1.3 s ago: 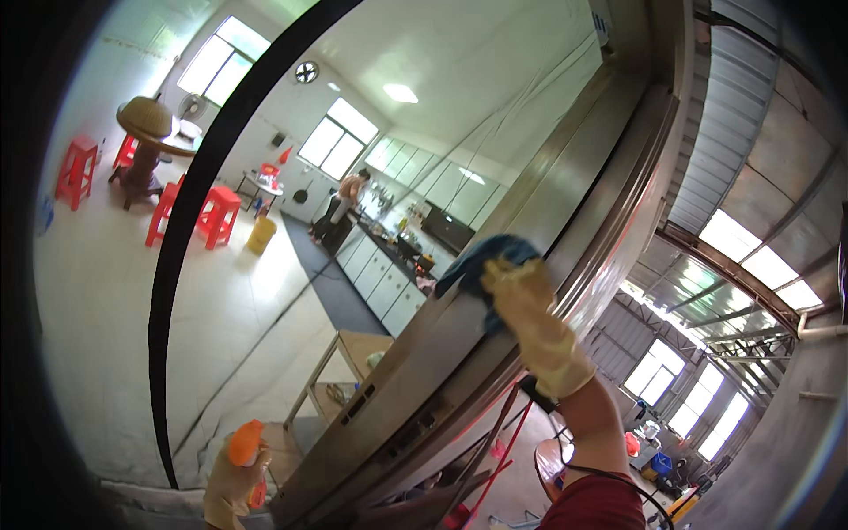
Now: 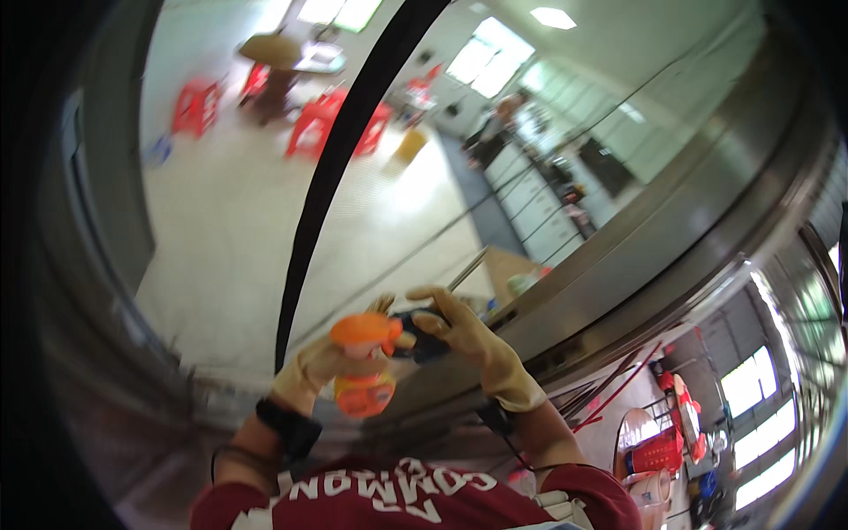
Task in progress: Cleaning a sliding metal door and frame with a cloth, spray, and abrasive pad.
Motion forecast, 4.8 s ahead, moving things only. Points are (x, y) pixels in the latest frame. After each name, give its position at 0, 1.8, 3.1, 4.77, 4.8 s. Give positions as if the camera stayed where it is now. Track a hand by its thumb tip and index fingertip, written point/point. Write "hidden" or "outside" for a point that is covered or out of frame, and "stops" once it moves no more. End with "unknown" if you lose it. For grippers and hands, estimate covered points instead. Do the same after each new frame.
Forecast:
blue cleaning cloth: (421, 337) outside outside (150, 500) (138, 478)
orange spray bottle: (364, 368) outside outside outside (174, 528)
dark steel wool scouring pad: hidden (383, 517) (370, 456) (444, 363) (445, 359)
left hand: (385, 365)/(398, 329) outside outside unknown
right hand: (419, 313)/(414, 302) (631, 460)/(647, 439) (361, 459)/(366, 450) (450, 364)/(450, 366) (454, 361)/(455, 362)

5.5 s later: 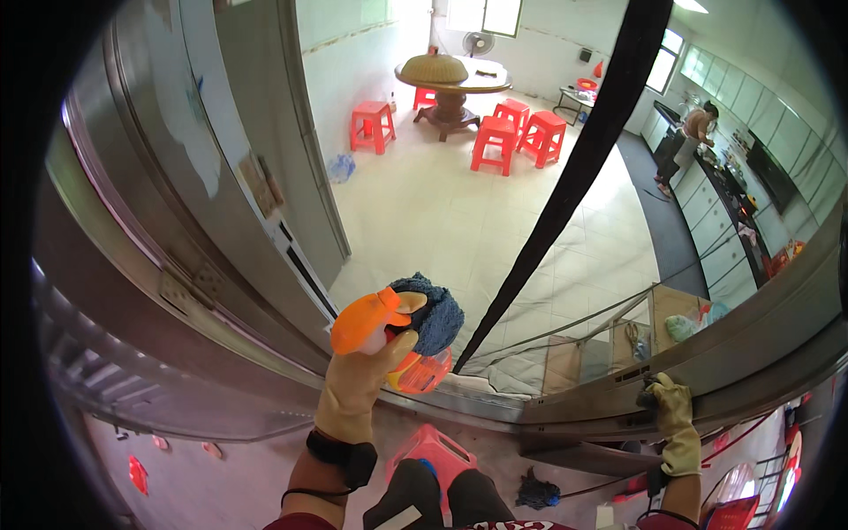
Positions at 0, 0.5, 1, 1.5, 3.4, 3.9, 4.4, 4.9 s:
blue cleaning cloth: (432, 313) (622, 300) (594, 87) (612, 85) hidden hidden hidden hidden
orange spray bottle: (398, 347) (526, 307) (525, 127) (561, 278) (373, 213) (367, 197) (385, 156) (389, 214)
dark steel wool scouring pad: (651, 394) (544, 200) (513, 42) (586, 180) (430, 111) (406, 105) (423, 97) (438, 137)
left hand: (412, 335)/(417, 301) (561, 301)/(586, 246) (562, 88)/(559, 30) (505, 97)/(541, 61) (388, 92)/(411, 32) (352, 116)/(383, 41) (399, 67)/(426, 11) (440, 115)/(463, 60)
right hand: (654, 396)/(654, 391) (587, 239)/(584, 177) (595, 95)/(545, 44) (629, 72)/(576, 30) unknown

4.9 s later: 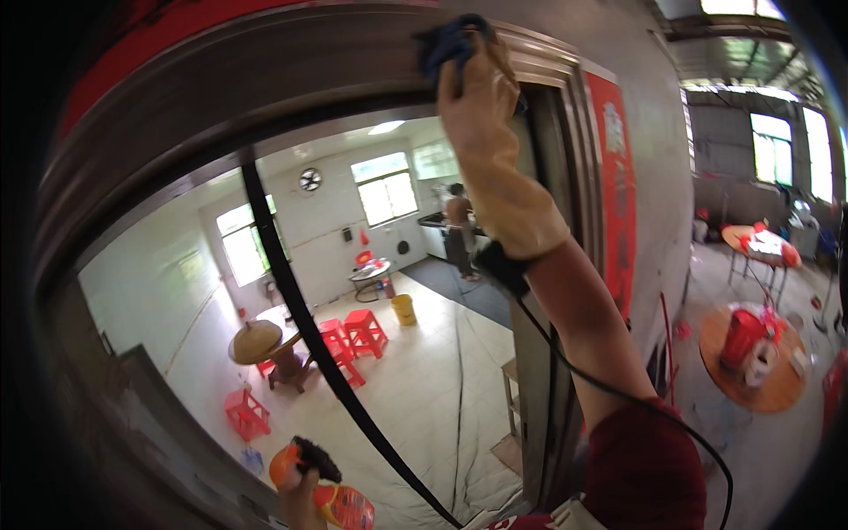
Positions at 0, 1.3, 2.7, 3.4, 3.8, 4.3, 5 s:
blue cleaning cloth: (448, 46) (80, 183) hidden (64, 223) (83, 216) hidden hidden
orange spray bottle: (329, 493) outside outside outside outside outside outside
dark steel wool scouring pad: (318, 458) (289, 525) outside outside outside outside outside
left hand: (319, 468)/(308, 445) outside/(271, 518) outside outside outside outside outside

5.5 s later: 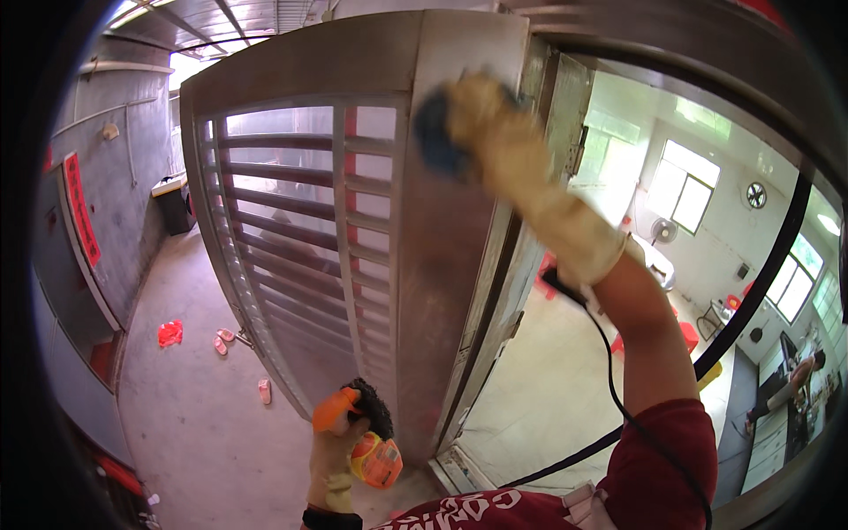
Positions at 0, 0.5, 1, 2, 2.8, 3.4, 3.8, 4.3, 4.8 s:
blue cleaning cloth: (440, 130) (486, 220) (510, 136) (484, 151) (502, 246) (567, 62) (576, 157) (581, 92) (547, 177)
orange spray bottle: (363, 444) (356, 442) (363, 449) (327, 449) (319, 437) (315, 437) (330, 427) (322, 445) (315, 446)
dark steel wool scouring pad: (372, 408) (361, 403) (361, 409) (321, 405) (316, 395) (312, 398) (325, 385) (311, 406) (301, 407)
left hand: (367, 418)/(356, 390) (354, 415)/(343, 388) (353, 422)/(342, 392) (317, 417)/(303, 385) (308, 407)/(297, 377) (308, 402)/(296, 374) (320, 396)/(309, 370) (308, 416)/(294, 387) (300, 421)/(283, 391)
right hand: (465, 145)/(450, 113) (488, 235)/(508, 189) (523, 158)/(518, 132) (482, 163)/(488, 146) (513, 253)/(513, 237) (550, 57)/(570, 56) (568, 160)/(574, 155) (582, 81)/(587, 82) (537, 190)/(550, 174)

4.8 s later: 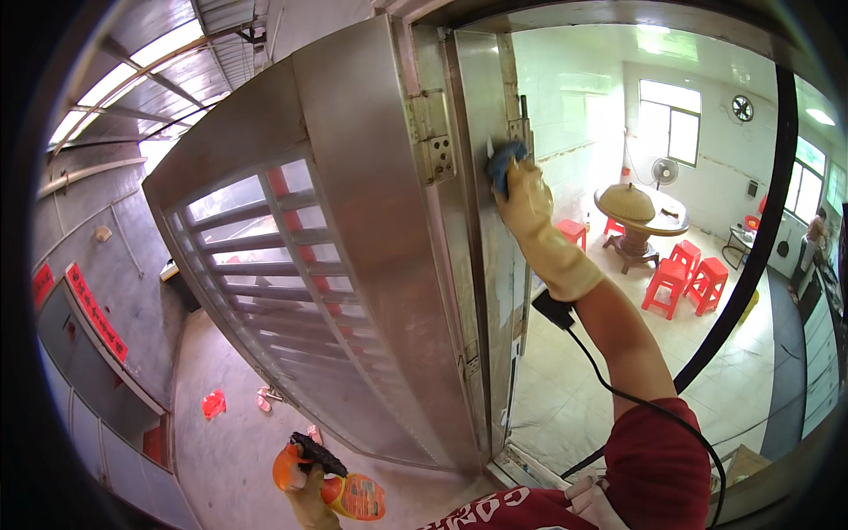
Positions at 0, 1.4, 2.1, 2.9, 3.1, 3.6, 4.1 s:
blue cleaning cloth: (504, 164) (471, 177) (475, 177) (487, 219) (482, 176) (497, 241) (454, 330)
orange spray bottle: (339, 488) (356, 478) (350, 487) (345, 488) (355, 478) (374, 464) (380, 452)
dark steel wool scouring pad: (319, 454) (344, 443) (335, 453) (331, 453) (340, 443) (366, 424) (375, 415)
left hand: (320, 468)/(300, 443) (342, 453)/(324, 429) (333, 466)/(314, 443) (328, 461)/(313, 440) (338, 454)/(315, 425) (363, 437)/(347, 408) (372, 425)/(359, 400)
right hand: (497, 182)/(506, 161) (480, 190)/(474, 153) (484, 178)/(476, 151) (495, 227)/(493, 198) (491, 182)/(491, 166) (492, 259)/(494, 229) (451, 344)/(446, 321)

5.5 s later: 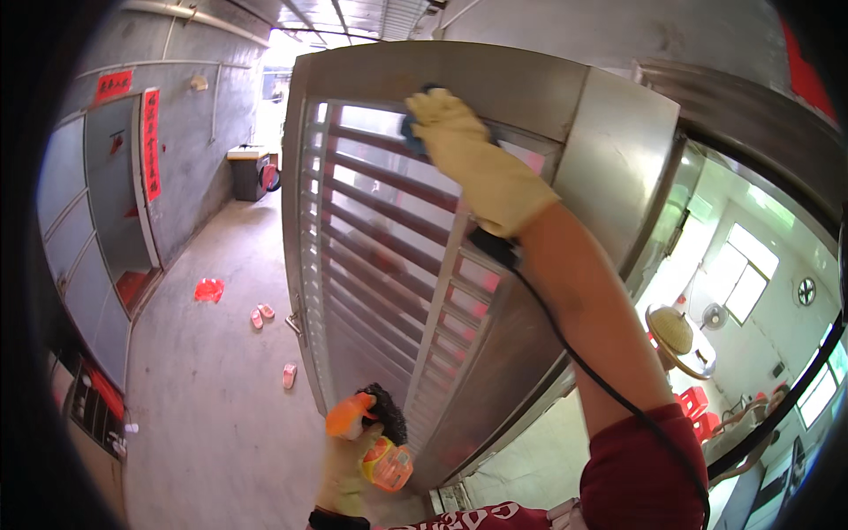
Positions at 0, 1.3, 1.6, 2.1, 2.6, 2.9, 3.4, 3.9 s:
blue cleaning cloth: (416, 130) (463, 87) (600, 77) (541, 251) (507, 319) (625, 148) (526, 320) (472, 388)
orange spray bottle: (375, 448) (361, 461) (361, 462) (356, 466) (346, 472) (356, 475) (332, 476) (348, 477)
dark steel wool scouring pad: (386, 412) (375, 430) (370, 427) (366, 431) (352, 435) (366, 441) (337, 442) (360, 445)
left hand: (376, 421)/(367, 393) (370, 447)/(357, 418) (367, 441)/(357, 413) (360, 445)/(351, 415) (347, 447)/(336, 417) (358, 452)/(349, 425) (330, 454)/(320, 425) (350, 461)/(340, 431)
right hand: (464, 115)/(458, 91) (472, 101)/(471, 75) (595, 88)/(595, 68) (559, 267)/(546, 245) (529, 311)/(511, 302) (606, 119)/(604, 95) (549, 321)/(539, 301) (486, 394)/(474, 380)

